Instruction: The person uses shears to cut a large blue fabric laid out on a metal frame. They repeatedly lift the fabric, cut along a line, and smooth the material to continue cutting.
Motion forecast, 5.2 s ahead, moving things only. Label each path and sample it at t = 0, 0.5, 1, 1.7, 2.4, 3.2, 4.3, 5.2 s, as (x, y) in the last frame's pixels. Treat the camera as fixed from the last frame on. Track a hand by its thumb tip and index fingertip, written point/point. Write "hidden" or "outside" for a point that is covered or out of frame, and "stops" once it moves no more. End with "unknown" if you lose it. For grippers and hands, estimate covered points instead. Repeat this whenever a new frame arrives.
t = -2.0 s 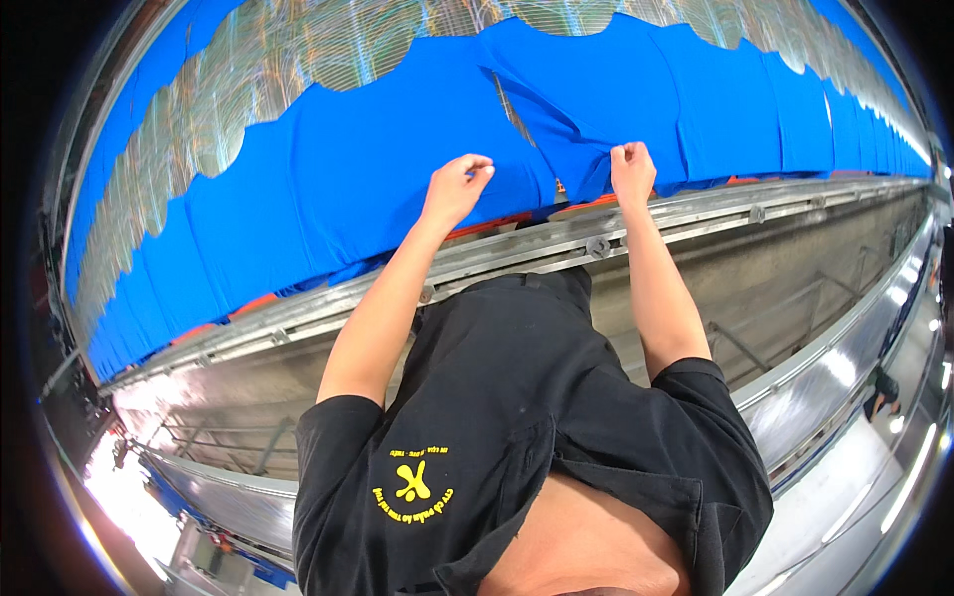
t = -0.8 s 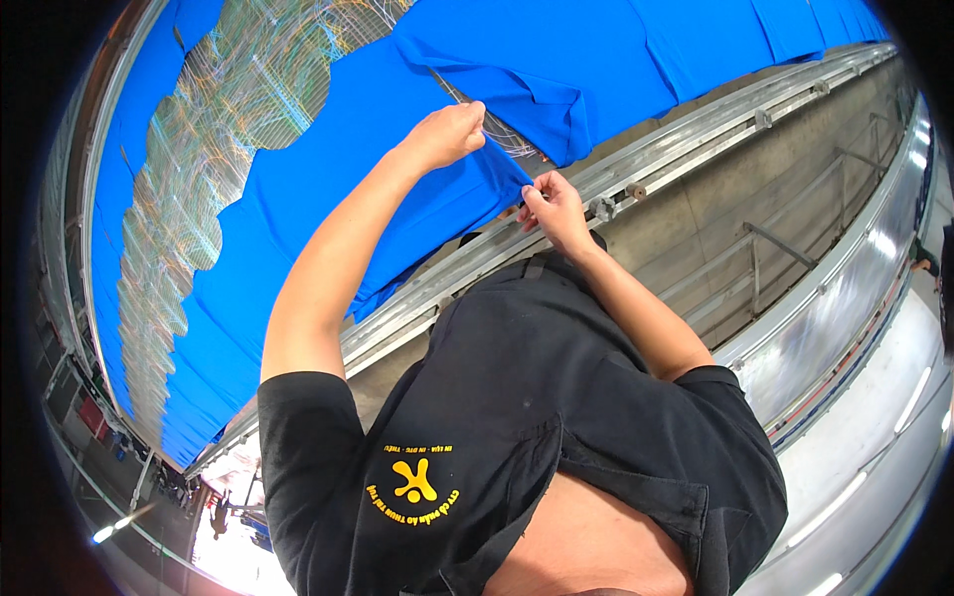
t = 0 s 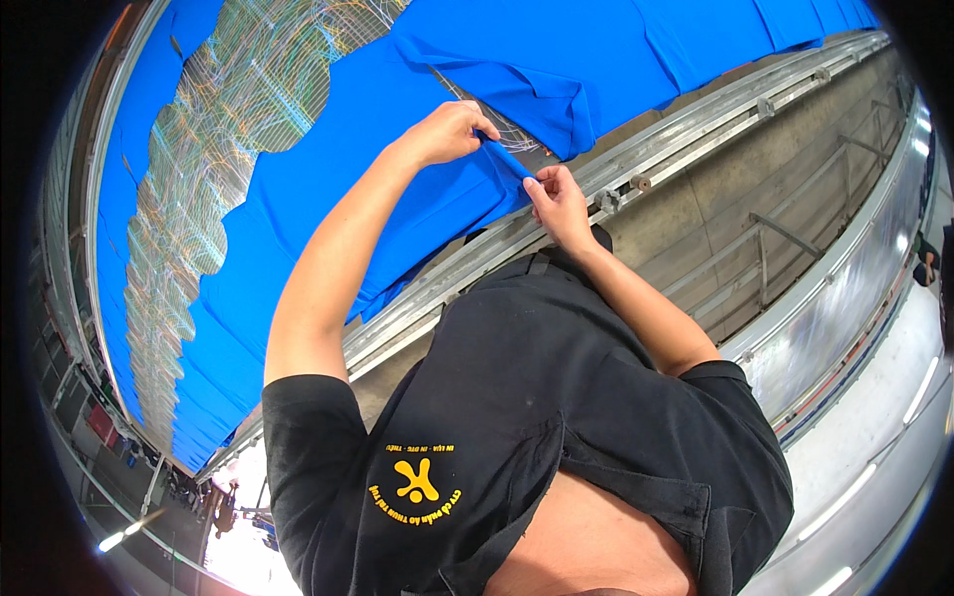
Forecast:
blue fabric shirt panel: (552, 45) (552, 45) (552, 45) (552, 45) (552, 45) (555, 55) (538, 79) (537, 88)
blue fabric shirt panel: (358, 186) (358, 186) (357, 184) (364, 184) (381, 180) (374, 194) stops
left hand: (473, 143)/(496, 135) (473, 142)/(499, 133) (474, 141)/(485, 137) (495, 132)/(499, 123) (538, 181)/(520, 138) (418, 50)/(417, 64) (493, 196)/(481, 197) (502, 196)/(495, 205)
right hand: (524, 184)/(534, 184) (523, 188)/(535, 180) (520, 191)/(530, 187) (526, 178)/(525, 183) (539, 163)/(542, 167) (558, 195)/(561, 186) (418, 76)/(408, 71) (440, 124)/(433, 121)

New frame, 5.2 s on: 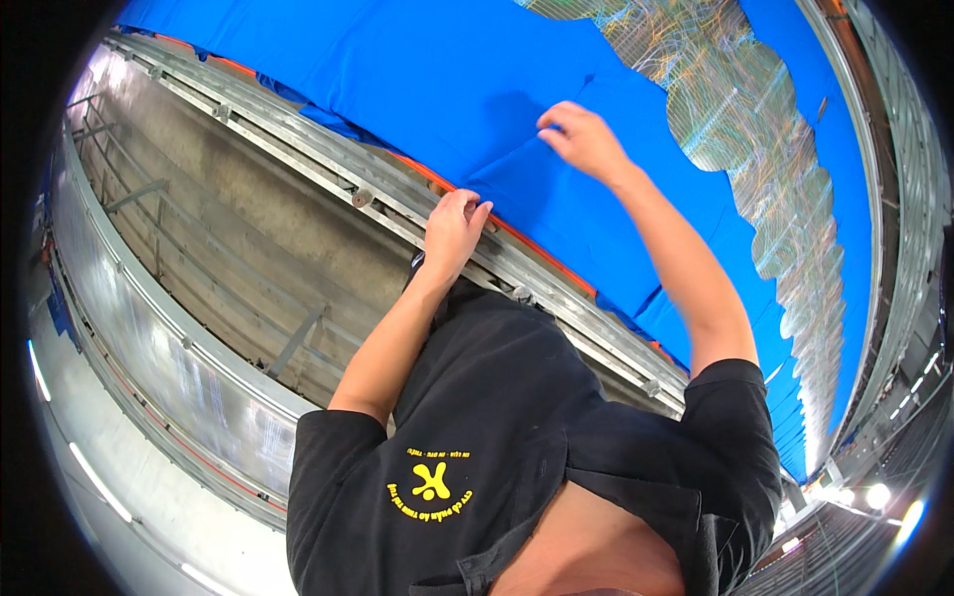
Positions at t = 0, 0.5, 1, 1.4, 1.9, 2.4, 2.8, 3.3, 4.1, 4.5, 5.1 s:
blue fabric shirt panel: (604, 209) (610, 224) (609, 225) (610, 225) (607, 216) (610, 197) (620, 197) (634, 192) (612, 186) stops
left hand: (488, 206)/(476, 201) (489, 203)/(476, 194) (483, 199)/(477, 196) (490, 212)/(482, 207) (487, 194)/(489, 198) (482, 187)/(473, 185) (571, 72)/(551, 76) (605, 58)/(600, 48) (332, 155)/(336, 151) (305, 79)/(310, 79) (326, 98)/(331, 95)
right hand: (546, 130)/(546, 124) (545, 165)/(542, 158) (543, 162)/(538, 157) (544, 161)/(539, 156) (540, 135)/(536, 122) (537, 187)/(566, 152) (561, 191)/(601, 171) (568, 86)/(616, 79) (602, 222)/(637, 224) (571, 214)/(607, 242) (358, 71)/(368, 86)

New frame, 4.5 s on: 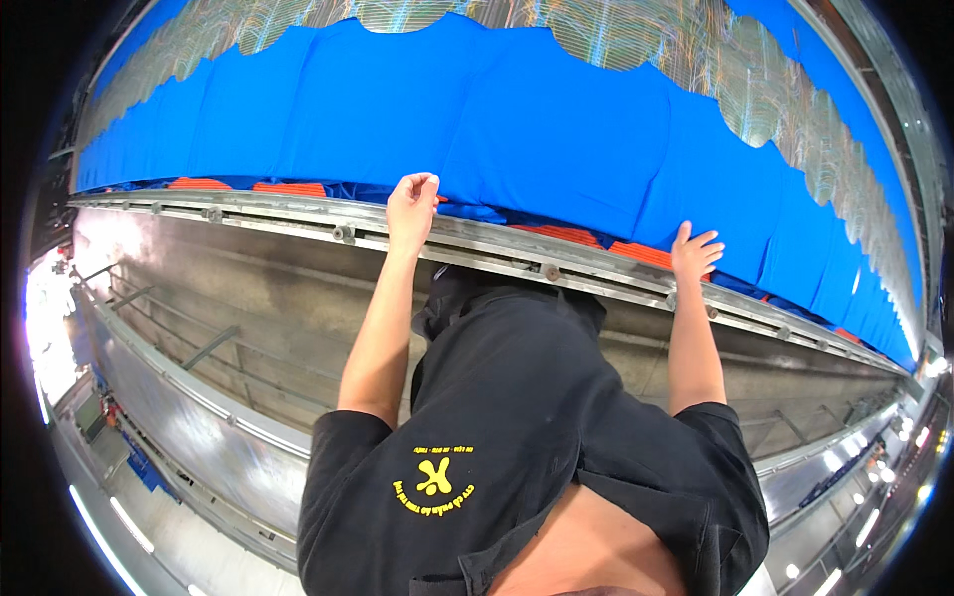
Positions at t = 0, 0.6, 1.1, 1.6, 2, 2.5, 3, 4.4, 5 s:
blue fabric shirt panel: (559, 137) (572, 139) (588, 145) stops
left hand: (434, 178)/(433, 178) (468, 191)/(467, 187) (470, 146)/(470, 141) (494, 139)/(495, 135) (486, 134)/(501, 137) (469, 137)/(481, 135) (477, 135)/(493, 133) (479, 138)/(496, 143) (467, 134)/(472, 134)
right hand: (685, 223)/(714, 233) (483, 159)/(492, 171) (560, 173)/(568, 185) (479, 183)/(483, 192) (469, 174)/(477, 175) (465, 198)/(471, 199) (464, 200)/(482, 210) (461, 206)/(465, 209) (456, 201)/(460, 202)

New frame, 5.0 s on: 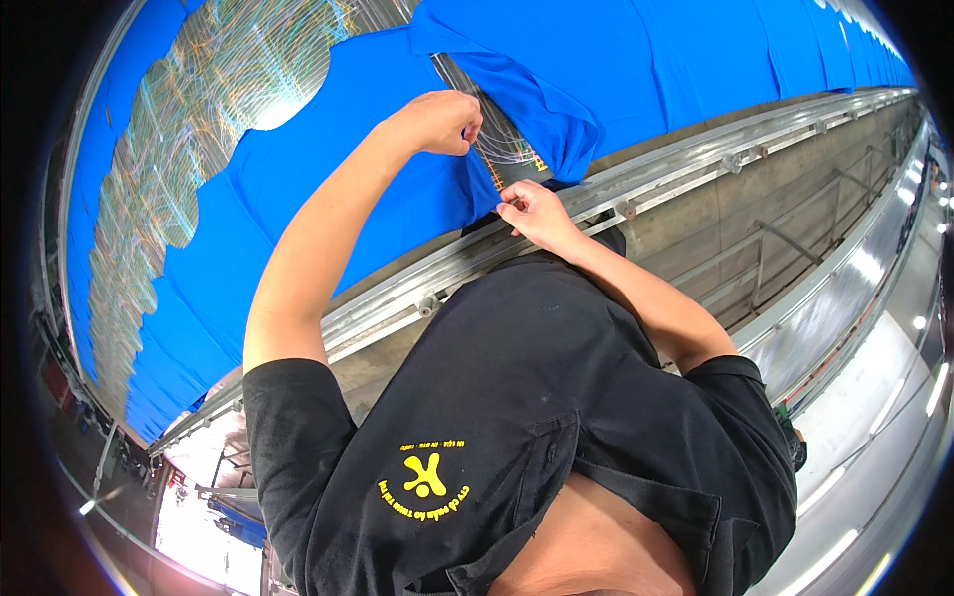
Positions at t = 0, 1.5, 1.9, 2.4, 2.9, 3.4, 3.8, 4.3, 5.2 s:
blue fabric shirt panel: (566, 67) (566, 67) (566, 67) (566, 67) (566, 67) (566, 67) (567, 69) (562, 69) (542, 92)
blue fabric shirt panel: (346, 182) (362, 190) (367, 185) (363, 184) (363, 184) (354, 181) stops
left hand: (460, 142)/(463, 138) (519, 210)/(508, 167) (484, 204)/(470, 174) (491, 202)/(483, 155) (498, 205)/(486, 155) (519, 216)/(505, 173) (475, 141)/(491, 136) (439, 46)/(437, 59) (475, 187)/(459, 201)
right hand: (499, 206)/(501, 203) (546, 162)/(549, 157) (571, 155)/(584, 155) (500, 186)/(510, 185) (497, 187)/(498, 184) (535, 169)/(535, 159) (540, 175)/(544, 172) (522, 195)/(518, 185) (453, 99)/(423, 61)

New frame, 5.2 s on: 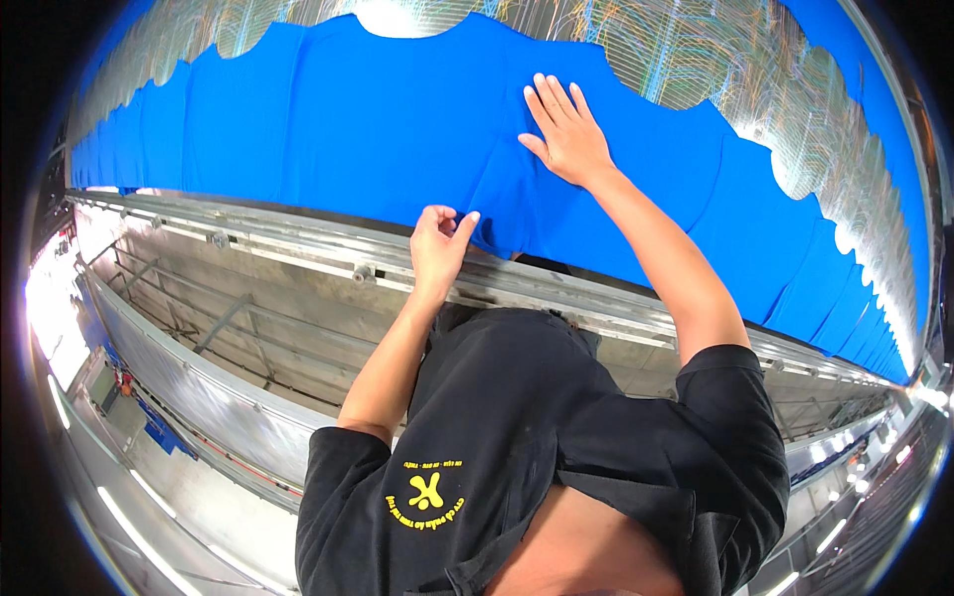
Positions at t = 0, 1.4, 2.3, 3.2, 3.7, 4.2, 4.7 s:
blue fabric shirt panel: (589, 186) (607, 191) (588, 183) (619, 175) (575, 188) stops
blue fabric shirt panel: (395, 119) (395, 119) (395, 119) (395, 119) (395, 119) (395, 119) (358, 142)
left hand: (475, 215)/(455, 216) (493, 240)/(484, 239) (472, 231)/(472, 236) (512, 49)/(496, 51) (418, 216)/(421, 217) (280, 195)/(285, 196) (306, 192)/(308, 190)
right hand: (520, 136)/(528, 89) (515, 171)/(519, 183) (518, 220)/(514, 176) (511, 136)/(524, 85) (480, 253)/(477, 206) (454, 223)/(462, 206) (307, 223)/(326, 205)

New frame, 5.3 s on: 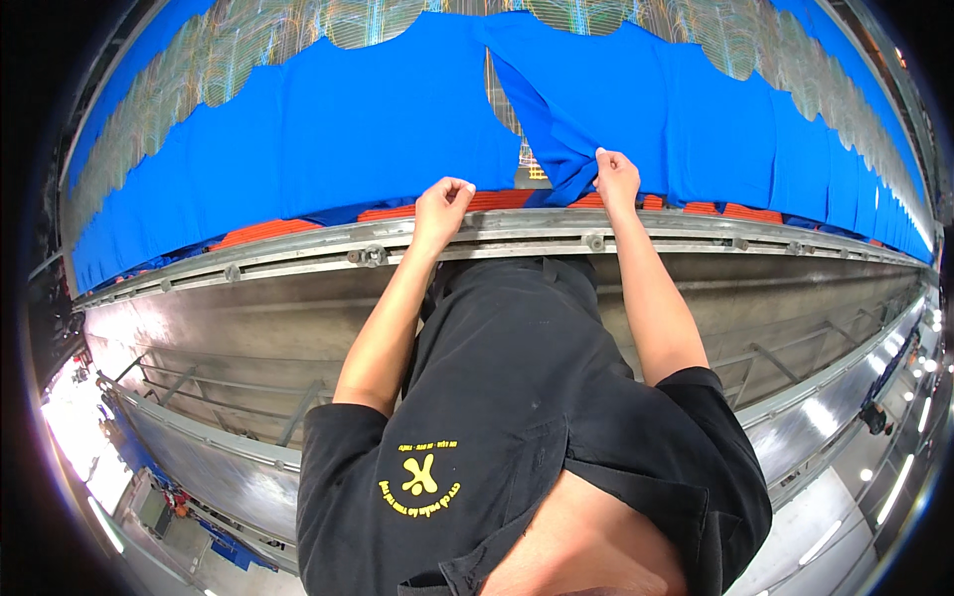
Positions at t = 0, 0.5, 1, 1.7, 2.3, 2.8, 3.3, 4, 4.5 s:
blue fabric shirt panel: (388, 127) (388, 127) (380, 116) (383, 122) (384, 121) (385, 118) (385, 119) (382, 119) (377, 109)
left hand: (471, 187)/(467, 190) (478, 145)/(476, 140) (501, 130)/(500, 123) (493, 135)/(501, 127) (486, 138)/(493, 142) (483, 137)/(500, 139) (477, 134)/(483, 132) (504, 116)/(514, 100) (486, 210)/(504, 164)
right hand: (598, 149)/(596, 159) (542, 184)/(549, 185) (505, 192)/(500, 201) (508, 187)/(508, 193) (493, 197)/(499, 202) (486, 202)/(492, 206) (482, 197)/(490, 195) (501, 194)/(503, 197) (526, 203)/(530, 203)

